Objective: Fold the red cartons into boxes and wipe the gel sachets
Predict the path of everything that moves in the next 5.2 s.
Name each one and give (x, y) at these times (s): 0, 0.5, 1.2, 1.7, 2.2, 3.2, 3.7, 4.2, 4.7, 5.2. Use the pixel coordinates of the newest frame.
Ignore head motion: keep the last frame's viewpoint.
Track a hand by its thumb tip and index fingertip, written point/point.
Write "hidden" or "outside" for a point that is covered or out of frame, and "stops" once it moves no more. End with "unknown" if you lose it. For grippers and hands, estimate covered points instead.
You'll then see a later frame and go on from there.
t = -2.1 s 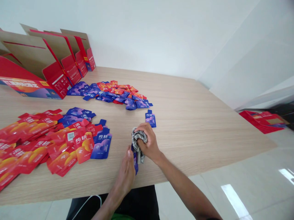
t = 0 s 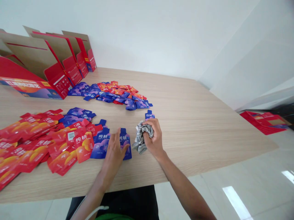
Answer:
grey striped cloth: (142, 136) (143, 136) (154, 129) (153, 130) (149, 134) (132, 149) (139, 142) (131, 156) (137, 144) (139, 140)
blue gel sachet: (124, 145) (101, 136) (96, 134) (93, 144) stops
blue gel sachet: (150, 117) (150, 117) (150, 117) (150, 117) (141, 130) (135, 139) (130, 149) (119, 134) (129, 142) (133, 146)
left hand: (125, 142)/(120, 128) (101, 139)/(105, 135) (107, 138)/(109, 133) (150, 132)/(152, 126) (141, 143)/(145, 136) unknown
right hand: (146, 131)/(142, 127) (146, 131)/(142, 126) (160, 125)/(158, 119) (159, 126)/(157, 122) (154, 129)/(150, 124) (129, 145)/(126, 142) (138, 136)/(134, 132) (127, 151)/(123, 149) (136, 139)/(132, 136) (139, 136)/(134, 131)

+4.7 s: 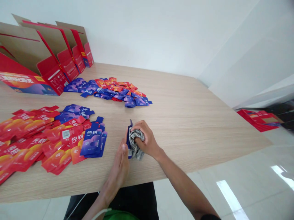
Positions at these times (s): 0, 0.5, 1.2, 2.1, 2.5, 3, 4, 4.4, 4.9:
grey striped cloth: (136, 142) (139, 138) (134, 143) (141, 139) (131, 148) (131, 152) (131, 151) (137, 144) (138, 138)
blue gel sachet: (130, 140) (133, 145) (129, 136) (118, 139) (125, 140) (124, 138) (129, 145) (131, 149) (129, 149)
left hand: (125, 142)/(130, 132) (129, 145)/(133, 136) (124, 141)/(129, 132) (120, 140)/(118, 134) (122, 140)/(127, 137) (119, 139)/(125, 135) unknown
right hand: (136, 137)/(131, 133) (138, 133)/(134, 129) (133, 139)/(129, 136) (141, 135)/(137, 132) (126, 145)/(124, 141) (126, 148)/(123, 145) (126, 146)/(123, 143) (135, 137)/(131, 134) (138, 133)/(133, 130)

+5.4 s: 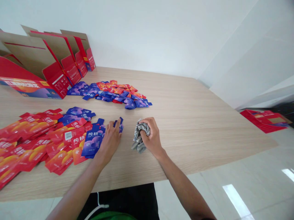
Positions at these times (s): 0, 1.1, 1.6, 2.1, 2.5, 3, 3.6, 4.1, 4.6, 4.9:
grey striped cloth: (140, 136) (140, 138) (141, 135) (140, 136) (139, 137) (139, 138) (137, 141) (127, 156) (129, 152) (132, 146)
blue gel sachet: (118, 126) (91, 127) (87, 126) stops
red gel sachet: hidden hidden hidden hidden hidden hidden (129, 131) (124, 141) (123, 144) (127, 148)
left hand: (119, 133)/(120, 120) (100, 116)/(103, 113) (118, 94)/(118, 89) (122, 98)/(121, 92) (116, 96)/(120, 93) (113, 94)/(116, 96) (129, 138)/(125, 128) (116, 141)/(127, 143) (116, 143)/(126, 141) (118, 146)/(127, 142)
right hand: (143, 130)/(139, 125) (142, 131)/(137, 127) (144, 130)/(139, 125) (142, 131)/(137, 126) (141, 132)/(136, 127) (141, 132)/(136, 127) (137, 137)/(133, 133) (120, 159)/(120, 151) (124, 151)/(122, 145) (128, 143)/(126, 139)

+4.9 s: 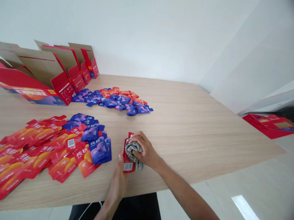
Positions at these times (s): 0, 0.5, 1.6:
grey striped cloth: (134, 153) (130, 164) (137, 152)
red gel sachet: (129, 155) (125, 147) (132, 160)
right hand: (130, 150)/(128, 145) (125, 167)/(123, 158) (133, 147)/(131, 143)

